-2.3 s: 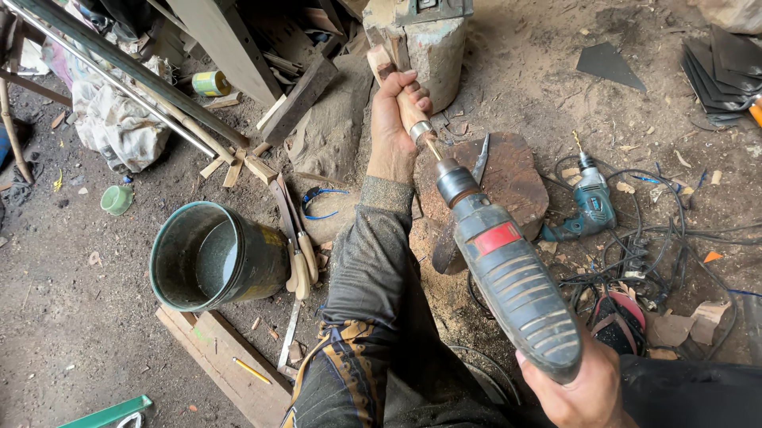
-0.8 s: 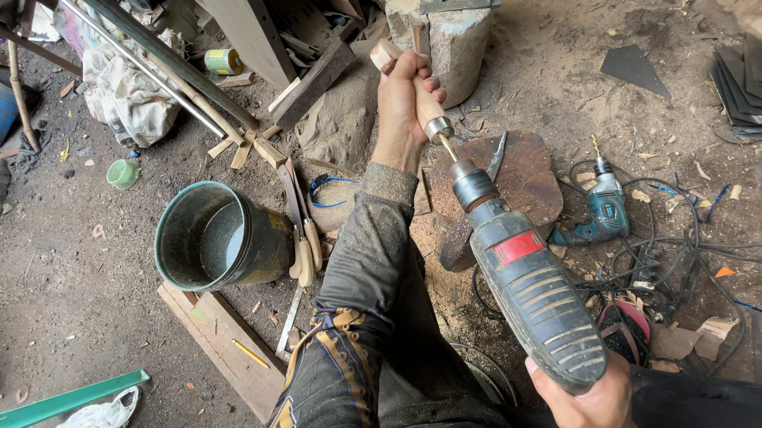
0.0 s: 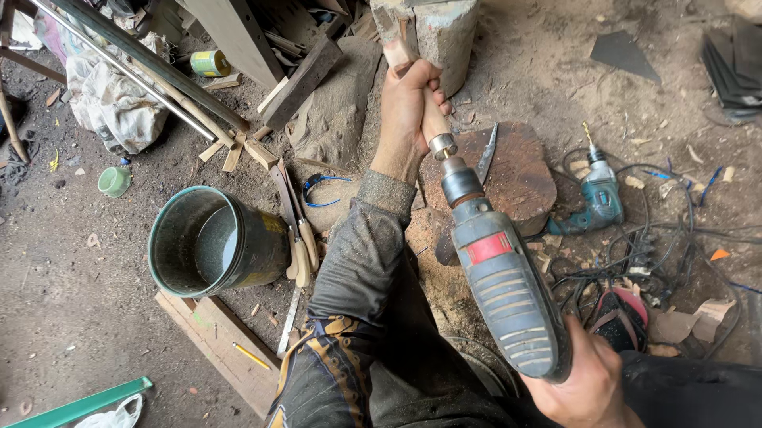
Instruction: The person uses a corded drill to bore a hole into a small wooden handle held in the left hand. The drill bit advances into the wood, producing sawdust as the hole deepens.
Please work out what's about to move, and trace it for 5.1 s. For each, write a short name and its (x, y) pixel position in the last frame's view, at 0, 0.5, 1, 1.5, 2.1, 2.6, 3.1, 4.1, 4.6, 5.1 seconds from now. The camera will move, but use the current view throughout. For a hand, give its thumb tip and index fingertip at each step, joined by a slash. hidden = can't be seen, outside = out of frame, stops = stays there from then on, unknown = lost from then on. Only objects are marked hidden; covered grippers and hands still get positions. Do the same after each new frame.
gray corded drill with red label: (501, 278) (511, 270) (519, 274) (518, 276) (519, 278) (524, 272) (525, 276) (528, 271) (529, 276) (518, 279)
wooden handle with metal ferrule: (424, 100) (415, 101) (402, 99) (398, 102) (402, 101) (413, 101) (413, 103) (417, 101) (410, 100) (406, 101)
left hand: (434, 67)/(425, 66) (416, 66)/(413, 69) (403, 66)/(396, 71) (398, 67)/(394, 73) (397, 64)/(394, 71) (401, 62)/(405, 69) (412, 67)/(409, 71) (408, 67)/(409, 72) stops
right hand: (519, 349)/(535, 321) (527, 348)/(545, 310) (532, 357)/(534, 333) (531, 358)/(531, 334) (531, 359)/(532, 336) (524, 361)/(525, 337) (533, 360)/(532, 342) (529, 359)/(529, 339) (539, 366)/(538, 341) (530, 365)/(529, 341)

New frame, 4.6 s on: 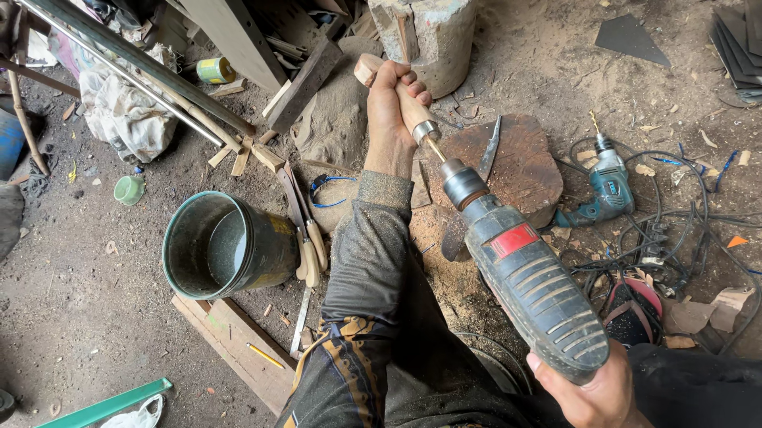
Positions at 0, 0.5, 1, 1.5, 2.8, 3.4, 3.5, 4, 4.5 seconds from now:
gray corded drill with red label: (529, 272) (518, 275) (543, 282) (527, 277) (507, 274) (501, 267) (503, 263) (505, 269) (501, 274)
wooden handle with metal ferrule: (404, 99) (400, 100) (375, 94) (383, 93) (394, 98) (411, 102) (408, 101) (396, 96) (396, 95)
left hand: (400, 64)/(400, 68) (398, 67)/(396, 71) (376, 62)/(370, 73) (385, 61)/(380, 71) (397, 63)/(391, 74) (412, 65)/(410, 70) (408, 66)/(409, 71) (392, 59)/(390, 65) (388, 59)/(389, 62)
right hand: (541, 363)/(540, 337) (532, 362)/(530, 338) (551, 368)/(553, 345) (541, 362)/(542, 337) (529, 358)/(532, 322) (522, 344)/(540, 321) (530, 344)/(544, 318) (523, 349)/(532, 323) (525, 354)/(535, 322)

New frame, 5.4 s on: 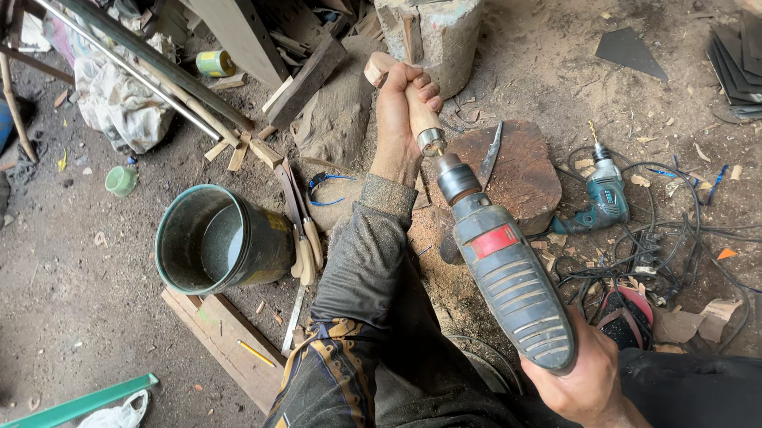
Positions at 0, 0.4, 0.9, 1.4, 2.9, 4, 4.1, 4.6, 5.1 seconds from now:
gray corded drill with red label: (507, 269) (501, 267) (503, 272) (498, 267) (522, 280) (521, 270) (524, 277) (522, 276) (518, 279)
wooden handle with metal ferrule: (413, 103) (404, 95) (389, 91) (412, 105) (384, 92) (369, 77) (363, 76) (363, 92) (360, 94)
left hand: (414, 67)/(414, 72) (401, 60)/(400, 65) (387, 59)/(382, 64) (416, 77)/(409, 81) (381, 63)/(392, 58) (358, 48)/(361, 38) (348, 46)/(354, 41) (350, 50)/(354, 60) (349, 53)/(342, 48)
right hand: (526, 348)/(539, 316) (522, 350)/(533, 318) (526, 355)/(537, 316) (519, 342)/(532, 314) (536, 363)/(535, 340) (534, 356)/(538, 329) (531, 366)/(526, 340) (536, 368)/(530, 340) (532, 366)/(524, 336)

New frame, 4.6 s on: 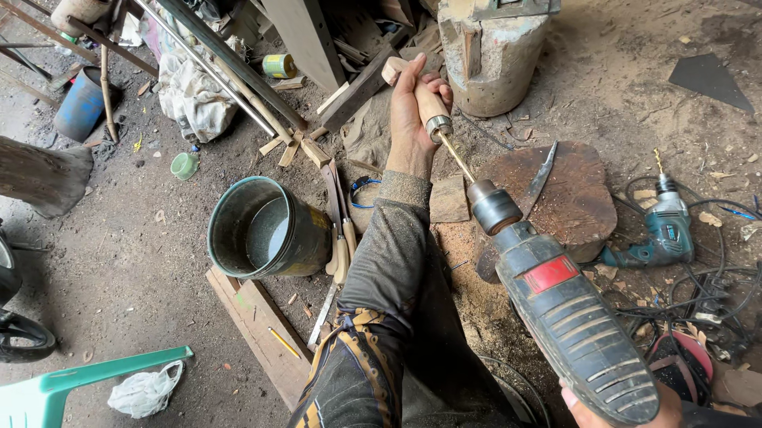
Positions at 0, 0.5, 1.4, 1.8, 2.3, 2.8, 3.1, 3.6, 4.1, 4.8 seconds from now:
gray corded drill with red label: (566, 302) (561, 304) (563, 293) (565, 297) (562, 300) (560, 295) (620, 306) (597, 284) (572, 292) (586, 294)
wooden handle with metal ferrule: (424, 97) (421, 100) (453, 112) (454, 113) (457, 113) (464, 112) (493, 120) (484, 116) (467, 115) (461, 116)
left hand: (417, 56)/(419, 66) (416, 59)/(409, 54) (456, 78)/(440, 69) (457, 82)/(440, 73) (451, 78)/(440, 72) (457, 76)/(445, 68) (483, 84)/(488, 87) (474, 82)/(483, 81) (456, 79)/(461, 91) (458, 80)/(458, 91)
right hand: (571, 400)/(567, 370) (568, 397)/(562, 364) (571, 381)/(575, 352) (572, 384)/(574, 356) (547, 391)/(554, 359) (548, 389)/(560, 359) (571, 367)/(575, 339) (578, 363)/(572, 340) (553, 390)/(557, 362) (582, 388)/(584, 363)

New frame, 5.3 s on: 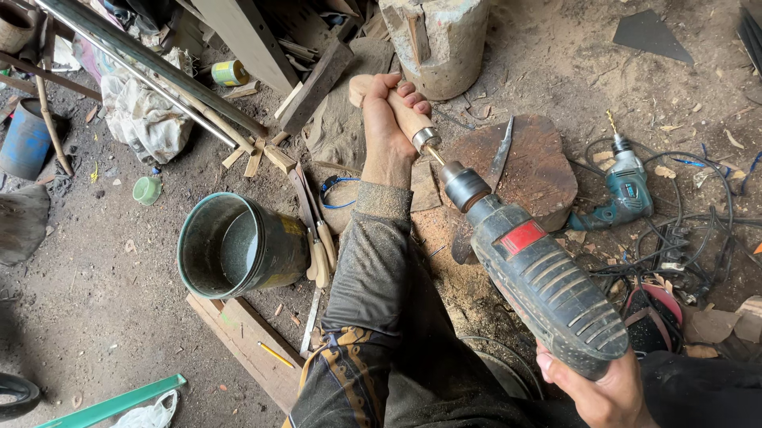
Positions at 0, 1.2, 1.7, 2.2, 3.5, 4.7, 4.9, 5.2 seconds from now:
gray corded drill with red label: (538, 271) (539, 269) (535, 271) (533, 273) (538, 270) (525, 269) (523, 270) (516, 269)
wooden handle with metal ferrule: (400, 111) (408, 110) (401, 110) (402, 112) (417, 103) stops
left hand: (394, 76)/(393, 85) (394, 74)/(399, 83) (396, 74)/(395, 83) (398, 78)/(396, 85) (415, 67)/(416, 74) (415, 64)/(419, 66) (414, 65)/(417, 67) (411, 64)/(411, 68)
right hand: (553, 363)/(546, 335) (542, 355)/(541, 334) (548, 363)/(545, 333) (554, 361)/(546, 342) (554, 356)/(554, 325) (547, 349)/(560, 317) (544, 350)/(556, 310) (543, 352)/(556, 317)

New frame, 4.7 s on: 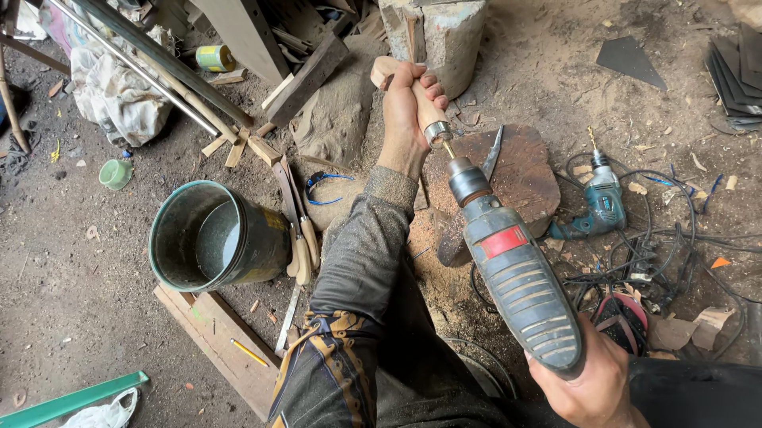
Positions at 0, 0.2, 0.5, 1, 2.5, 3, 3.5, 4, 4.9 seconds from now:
left hand: (417, 65)/(421, 68) (416, 66)/(418, 68) (413, 65)/(413, 69) (404, 63)/(407, 66) (418, 77)/(417, 84) (421, 76)/(421, 86) (398, 67)/(401, 71) (404, 71)/(407, 73) (404, 72)/(406, 77)
right hand: (534, 349)/(547, 318) (531, 350)/(544, 311) (530, 352)/(544, 319) (528, 357)/(543, 324) (530, 357)/(535, 322) (530, 349)/(535, 325) (532, 352)/(537, 319) (525, 353)/(536, 324) (526, 355)/(535, 330)

